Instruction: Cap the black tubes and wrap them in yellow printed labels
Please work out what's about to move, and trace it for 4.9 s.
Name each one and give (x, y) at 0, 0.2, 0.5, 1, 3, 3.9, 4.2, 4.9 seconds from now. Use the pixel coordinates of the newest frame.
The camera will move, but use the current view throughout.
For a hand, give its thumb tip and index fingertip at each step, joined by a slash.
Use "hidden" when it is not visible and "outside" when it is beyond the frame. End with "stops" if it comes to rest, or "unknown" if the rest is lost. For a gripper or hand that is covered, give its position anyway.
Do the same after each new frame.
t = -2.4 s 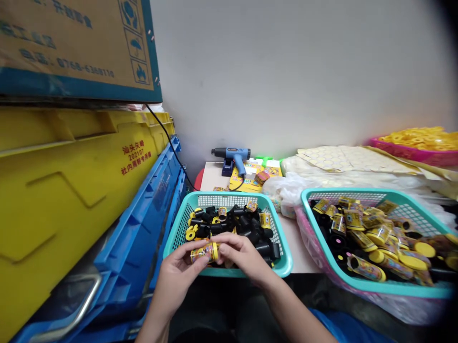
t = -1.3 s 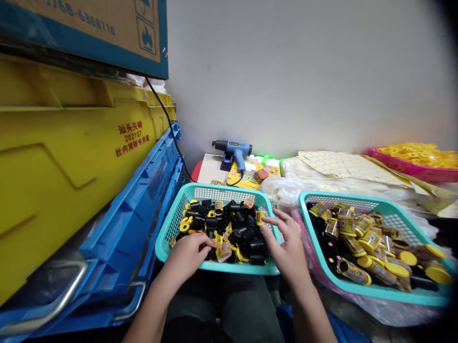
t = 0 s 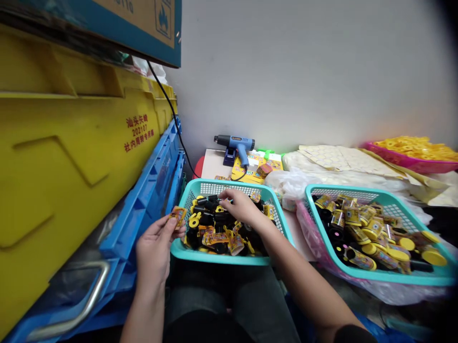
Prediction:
yellow printed label sleeve: (178, 215) (181, 215) (182, 218) (178, 216) hidden (215, 230) (231, 243) (241, 250)
black tube with yellow cap: hidden hidden hidden hidden hidden (241, 221) (251, 235) (247, 249)
right hand: (221, 201)/(218, 200) (214, 228)/(205, 216) (212, 200)/(211, 195) (214, 193)/(208, 186) (228, 198)/(228, 199) (250, 229)/(238, 216) (260, 247)/(245, 231) (259, 242)/(238, 229)

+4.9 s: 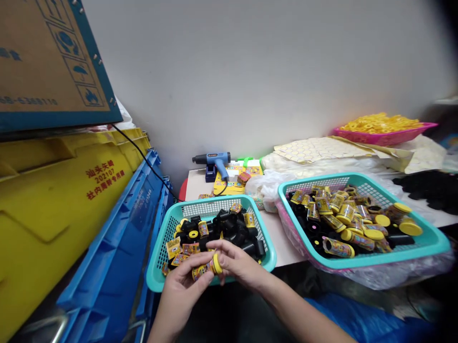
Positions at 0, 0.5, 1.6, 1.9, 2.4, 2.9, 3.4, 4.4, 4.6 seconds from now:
black tube with yellow cap and label: (250, 220) (250, 220) (249, 216) (250, 220) (310, 198) hidden hidden hidden hidden
left hand: (214, 272)/(215, 260) (204, 223)/(201, 222) (225, 217)/(227, 214) (203, 246)/(209, 244) (207, 239)/(212, 234) (200, 250)/(206, 251) (173, 250)/(178, 251) (197, 238)/(197, 242) (202, 240)/(196, 229)
right hand: (217, 257)/(204, 248) (317, 204)/(329, 191) (252, 220)/(246, 212) (249, 227)/(248, 218) (291, 197)/(298, 190) (228, 220)/(233, 221) (220, 219)/(220, 222) (211, 232)/(209, 237) (210, 240)/(213, 247)

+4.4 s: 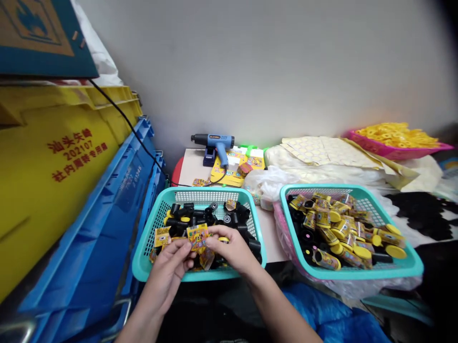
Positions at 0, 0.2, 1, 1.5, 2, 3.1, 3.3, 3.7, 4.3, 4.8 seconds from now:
yellow printed label sleeve: (198, 237) (202, 242) (207, 248) (203, 248) (207, 250) hidden hidden hidden hidden hidden
yellow printed label sleeve: hidden hidden hidden hidden hidden hidden (165, 236) (173, 237) (183, 246) (185, 254)
left hand: (193, 243)/(191, 243) (198, 245)/(191, 227) (204, 248)/(202, 237) (198, 243)/(200, 239) (208, 248)/(207, 240) (164, 232)/(164, 233) (160, 235)/(164, 232) (168, 250)/(169, 254) (177, 237)/(171, 228) (190, 257)/(180, 226)
right hand: (208, 238)/(205, 239) (206, 244)/(208, 251) (213, 243)/(215, 253) (230, 239)/(227, 233) (221, 248)/(219, 237) (288, 214)/(290, 207) (269, 218)/(268, 211) (212, 233)/(206, 235) (190, 244)/(192, 226) (190, 250)/(188, 233)

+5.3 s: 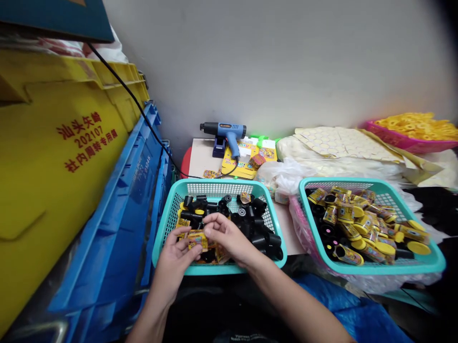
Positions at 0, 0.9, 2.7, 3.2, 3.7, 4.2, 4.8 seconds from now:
yellow printed label sleeve: (197, 240) (173, 232) (189, 247) (182, 240) (187, 238) (177, 236) (178, 238)
left hand: (203, 242)/(190, 230) (174, 234)/(168, 226) (192, 246)/(184, 239) (176, 242)/(173, 236) (182, 240)/(181, 235) (173, 236)/(169, 231) (171, 237)/(170, 233)
right hand: (202, 225)/(202, 219) (215, 214)/(216, 207) unknown

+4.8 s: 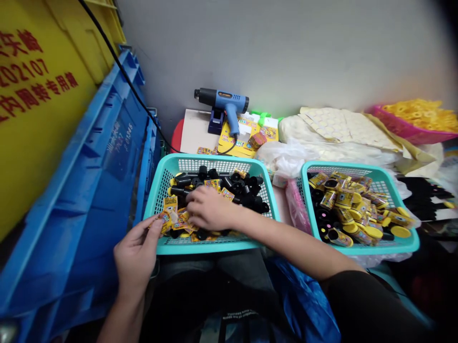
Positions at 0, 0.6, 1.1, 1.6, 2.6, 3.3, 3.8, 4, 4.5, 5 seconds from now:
yellow printed label sleeve: (167, 221) (163, 217) (184, 220) (207, 226) (357, 191) hidden hidden hidden hidden hidden
black tube with yellow cap: hidden hidden (220, 209) (224, 224) (359, 194) hidden hidden hidden hidden hidden
yellow printed label sleeve: hidden hidden hidden hidden hidden (215, 220) (227, 232) (220, 227) (203, 216) hidden
yellow printed label sleeve: hidden hidden hidden (230, 195) (230, 195) (230, 195) (230, 195) (230, 195) (229, 193) (203, 197)
left hand: (159, 220)/(158, 215) (152, 220)/(157, 212) (175, 222)/(181, 213) (202, 229)/(205, 218) (219, 221)/(221, 207) (212, 219)/(212, 214) (215, 230)/(218, 240) (211, 229)/(215, 237) (192, 222)/(199, 223) (187, 219)/(198, 215)
right hand: (192, 222)/(190, 211) (199, 235)/(200, 235) (225, 217)/(231, 201) (228, 227)/(224, 214) (350, 204)/(365, 187) (232, 210)/(232, 213) (239, 229)/(230, 232) (241, 220)/(228, 214) (233, 202)/(232, 201) (200, 196)/(203, 196)

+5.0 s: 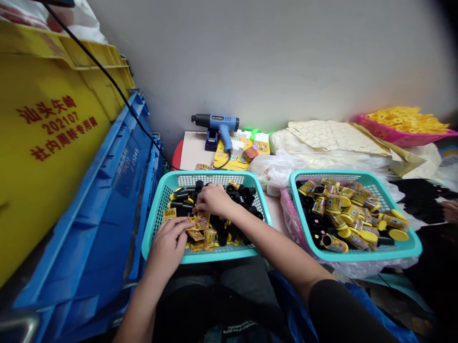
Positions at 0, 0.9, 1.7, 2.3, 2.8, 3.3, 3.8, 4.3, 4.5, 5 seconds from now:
yellow printed label sleeve: (200, 210) (205, 205) (169, 220) (177, 225) (180, 229) (177, 227) (174, 228) (176, 229) (164, 227) (152, 232)
left hand: (183, 229)/(194, 226) (206, 214)/(193, 201) (166, 224)/(164, 217) (169, 225)/(167, 220) (178, 224)/(174, 218) (171, 223)/(170, 220) (169, 224)/(168, 221) (168, 225)/(167, 223) (154, 225)/(152, 222) (142, 229)/(140, 226)
right hand: (196, 208)/(199, 208) (202, 205)/(205, 194) (222, 219)/(213, 220) (231, 229)/(231, 226) (230, 223)/(224, 226) (230, 239)/(226, 232) (216, 226)/(211, 224) (222, 206)/(217, 206) (193, 231)/(190, 214) (219, 202)/(208, 201)

